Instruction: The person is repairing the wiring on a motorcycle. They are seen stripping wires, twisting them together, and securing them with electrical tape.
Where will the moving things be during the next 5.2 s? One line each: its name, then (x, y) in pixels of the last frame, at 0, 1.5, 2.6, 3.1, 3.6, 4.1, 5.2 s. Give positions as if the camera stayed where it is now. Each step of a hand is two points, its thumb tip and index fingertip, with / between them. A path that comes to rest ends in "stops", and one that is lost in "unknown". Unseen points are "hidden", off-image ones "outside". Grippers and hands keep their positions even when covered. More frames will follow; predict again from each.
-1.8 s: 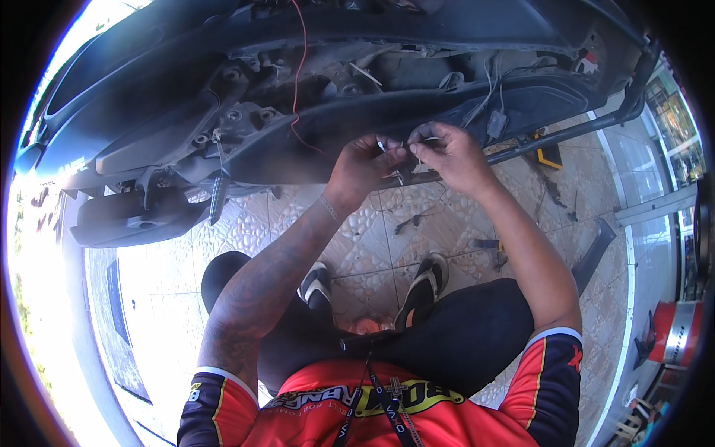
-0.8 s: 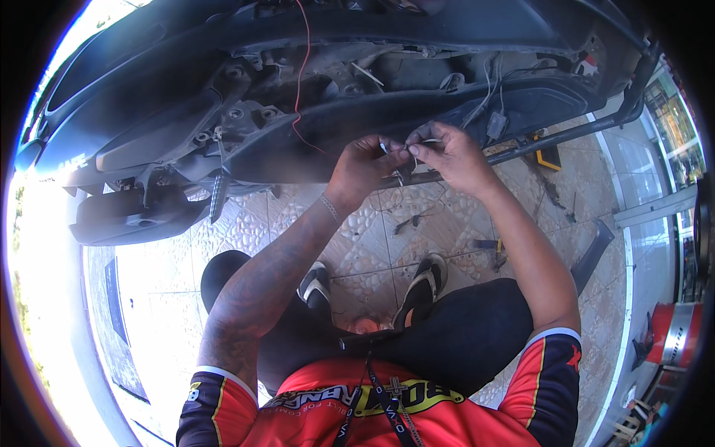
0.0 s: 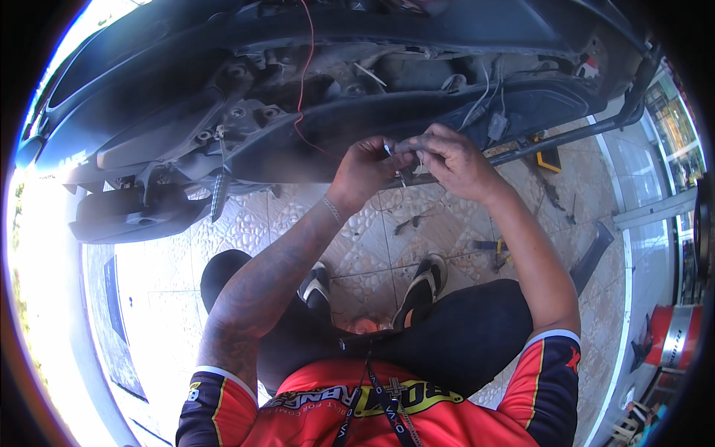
grey electrical cable with thin wire ends: (413, 151) (417, 153) (416, 157) (413, 155) (415, 163) (422, 165) (415, 161)
left hand: (408, 158)/(406, 155) (411, 160)/(410, 161) (410, 159)/(406, 156) (408, 158)/(406, 163) (409, 167)/(402, 168) (411, 173)/(403, 170) (409, 166)/(394, 166)
right hand: (422, 155)/(407, 143) (430, 153)/(424, 140) (424, 157)/(421, 149) (425, 156)/(421, 148) (425, 165)/(423, 159) (422, 169)/(424, 170) (417, 164)/(417, 154)

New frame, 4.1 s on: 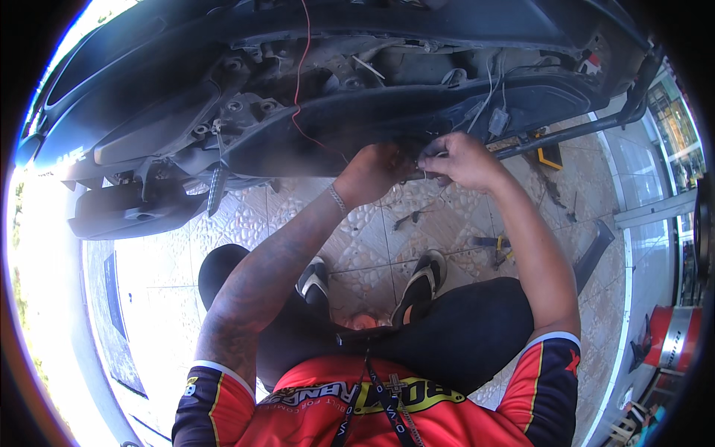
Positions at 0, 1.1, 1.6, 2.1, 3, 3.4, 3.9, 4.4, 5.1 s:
grey electrical cable with thin wire ends: (421, 160) (414, 155) (411, 156) (410, 141) (410, 138) (403, 142) (412, 135) (398, 133) (407, 137)
left hand: (410, 168)/(402, 164) (408, 160)/(393, 161) (403, 159)/(393, 157) (399, 149)/(392, 142) (396, 159)/(391, 155) (401, 157)/(397, 154) (393, 159)/(390, 155) (372, 159)/(371, 153) (373, 160)/(371, 154)
right hand: (422, 163)/(423, 165) (416, 158)/(417, 149) (411, 156)/(415, 155) (415, 140)/(414, 142) (419, 141)/(417, 136) (401, 130)/(395, 111) (432, 136)/(432, 123) (502, 268)/(507, 269) (501, 275)/(499, 277)

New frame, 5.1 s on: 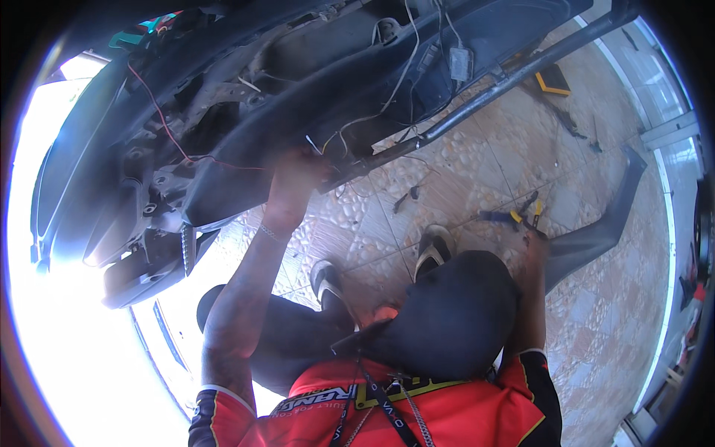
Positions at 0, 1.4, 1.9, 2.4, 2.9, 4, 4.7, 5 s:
grey electrical cable with thin wire ends: (352, 123) (348, 128) (356, 123) (348, 124) (332, 132) (347, 119) stops
yellow-handled pliers: (527, 218) (519, 232) (526, 196) (448, 147) (349, 104) (343, 137) stops
left hand: (321, 164)/(319, 157) (324, 169)/(320, 167) (332, 162)/(329, 160) (330, 160)/(328, 155) (336, 142)/(325, 125) (343, 140)/(341, 134) stops
right hand: (529, 231)/(527, 233) (498, 223)/(531, 225) (518, 168)/(524, 158) (355, 163)/(332, 148) (331, 126)/(339, 114) (359, 141)/(356, 113) stops

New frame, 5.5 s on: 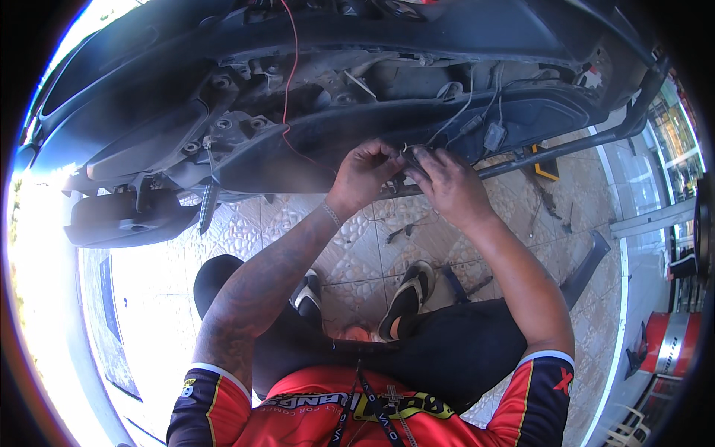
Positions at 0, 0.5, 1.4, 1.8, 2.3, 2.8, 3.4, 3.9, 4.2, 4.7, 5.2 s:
grey electrical cable with thin wire ends: (410, 149) (415, 150) (420, 151) (422, 149) (429, 167) (434, 168) (431, 170) (428, 171) (430, 172) (435, 162) (434, 151)
yellow-handled pliers: (414, 162) (415, 162) (418, 161) (424, 157) (453, 187) (475, 213) (434, 180) (429, 182) (431, 182) (435, 178) (434, 159)
left hand: (400, 163)/(400, 161) (403, 163)/(398, 164) (404, 161)/(398, 163) (408, 155)/(404, 158) (405, 174)/(399, 175) (411, 179)/(403, 182) (413, 181)/(406, 181) (412, 186)/(408, 184) (412, 186)/(408, 184) (419, 171)/(411, 176) (420, 158)/(413, 159)
right hand: (415, 173)/(419, 149) (415, 172)/(419, 156) (418, 171)/(429, 162) (427, 164)/(435, 160) (514, 117)/(517, 128) (471, 196)/(467, 200) (445, 197)/(445, 170) (437, 199)/(438, 172) (438, 198)/(440, 173) (443, 187)/(447, 171) (439, 167)/(445, 165)

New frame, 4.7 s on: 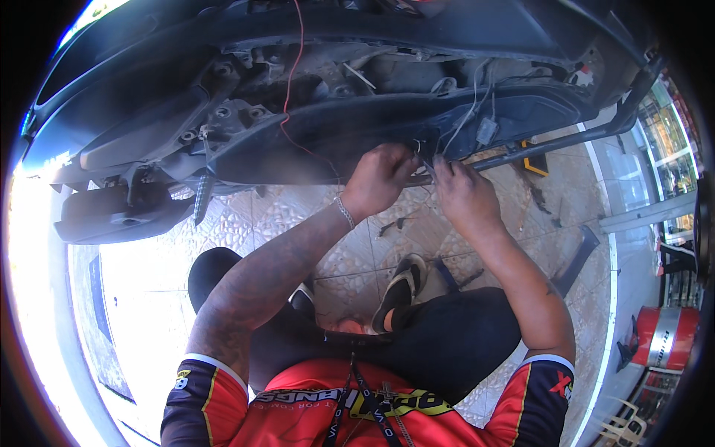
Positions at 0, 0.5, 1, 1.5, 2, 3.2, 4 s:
grey electrical cable with thin wire ends: (430, 154) (430, 143) (430, 134) (430, 151) (428, 151) (428, 152) (433, 144)
yellow-handled pliers: (430, 170) (429, 151) (425, 136) (436, 164) (427, 166) (428, 167) (431, 151)
left hand: (415, 162)/(407, 167) (416, 150)/(409, 151) (414, 150)/(408, 152) (412, 162)/(404, 164) (414, 166)/(406, 166) (413, 169)/(406, 172) (419, 153)/(410, 156)
right hand: (438, 178)/(442, 163) (434, 159)/(440, 157) (431, 142)/(437, 142) (439, 167)/(446, 155) (429, 172)/(435, 154) (429, 174)/(439, 160) (435, 162)/(440, 149)

